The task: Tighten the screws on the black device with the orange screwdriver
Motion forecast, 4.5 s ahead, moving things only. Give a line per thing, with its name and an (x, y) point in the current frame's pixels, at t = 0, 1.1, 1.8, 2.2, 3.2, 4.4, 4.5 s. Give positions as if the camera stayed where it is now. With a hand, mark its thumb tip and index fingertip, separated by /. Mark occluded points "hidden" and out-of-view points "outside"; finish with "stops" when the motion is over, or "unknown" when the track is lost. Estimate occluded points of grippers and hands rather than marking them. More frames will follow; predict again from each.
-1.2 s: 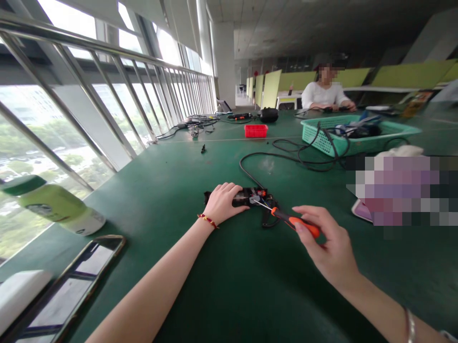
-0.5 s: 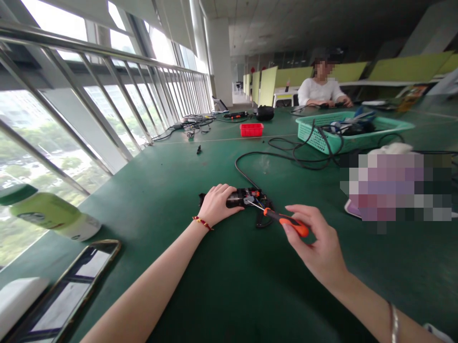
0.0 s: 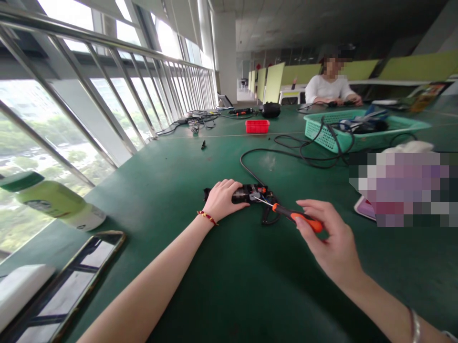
right hand: (297, 219)/(297, 208) (291, 225)/(291, 210) (297, 220)/(303, 202) (296, 218)/(303, 197) (291, 219)/(291, 205) (296, 219)/(299, 203) (292, 221)/(292, 212)

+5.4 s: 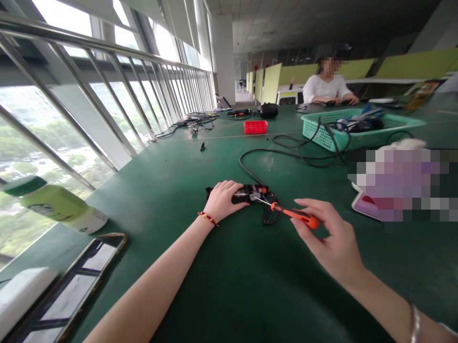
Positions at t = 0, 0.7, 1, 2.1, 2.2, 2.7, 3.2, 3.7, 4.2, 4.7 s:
orange and black screwdriver: (287, 212) (287, 214) (285, 210) (292, 221) (294, 218) (298, 209) (297, 208) (294, 212) stops
right hand: (295, 221)/(295, 207) (293, 221)/(293, 210) (295, 221)/(296, 206) (300, 218)/(294, 220) (304, 215)/(298, 218) (310, 210)/(302, 210) (308, 209)/(300, 208) (301, 214)/(302, 204) (300, 215)/(297, 208) (301, 215)/(300, 205)

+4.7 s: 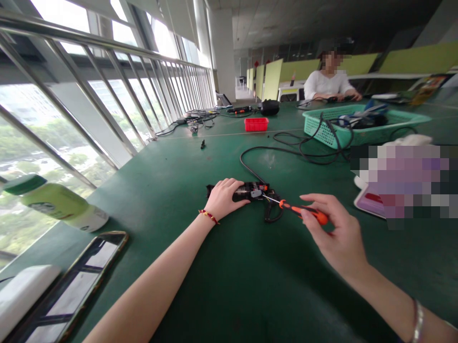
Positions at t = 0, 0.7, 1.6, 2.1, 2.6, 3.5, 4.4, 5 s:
orange and black screwdriver: (296, 209) (295, 208) (296, 210) (297, 207) (296, 202) (298, 211) (296, 218) (295, 212)
right hand: (303, 212)/(302, 202) (303, 212)/(305, 203) (303, 211)/(302, 202) (303, 210)/(307, 194) (308, 211)/(310, 193) (304, 212)/(301, 206) (302, 216)/(298, 210) (304, 212)/(302, 204)

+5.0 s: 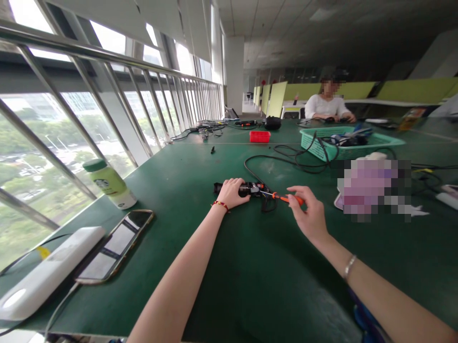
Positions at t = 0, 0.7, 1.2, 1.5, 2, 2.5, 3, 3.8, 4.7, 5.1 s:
right hand: (289, 198)/(289, 193) (291, 197)/(292, 191) (292, 196)/(292, 192) (291, 196)/(291, 192) (294, 193)/(293, 191) (292, 195)/(292, 190) stops

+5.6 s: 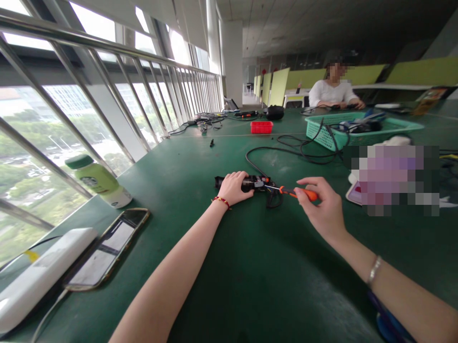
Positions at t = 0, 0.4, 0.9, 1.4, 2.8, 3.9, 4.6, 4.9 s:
orange and black screwdriver: (292, 192) (291, 194) (292, 191) (290, 185) (282, 199) (289, 194) stops
black corded device: (245, 183) (245, 183) (245, 183) (245, 183) (194, 182) (200, 173) (244, 180) (247, 179)
left hand: (252, 191)/(249, 180) (252, 191)/(249, 180) (252, 191)/(249, 180) (252, 191)/(249, 180) (201, 185)/(194, 183) (205, 176)/(202, 170) (226, 172)/(228, 168) (198, 181)/(202, 174)
right hand: (296, 191)/(298, 185) (296, 191)/(297, 186) (297, 191)/(299, 183) (297, 192)/(302, 179) (281, 208)/(277, 207) (287, 202)/(284, 198) stops

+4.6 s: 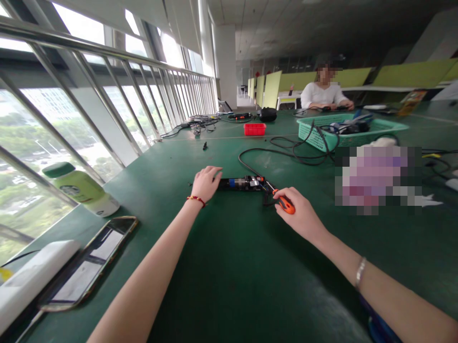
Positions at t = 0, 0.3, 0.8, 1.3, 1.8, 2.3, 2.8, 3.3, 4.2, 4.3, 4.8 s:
left hand: (218, 176)/(221, 172) (190, 186)/(194, 179) (196, 192)/(200, 195) (243, 205)/(246, 206) (242, 198)/(246, 197) (246, 180)/(249, 178) (248, 181)/(252, 182) (249, 184)/(252, 185) (245, 202)/(248, 204) (248, 196)/(251, 197) (257, 181)/(260, 180)

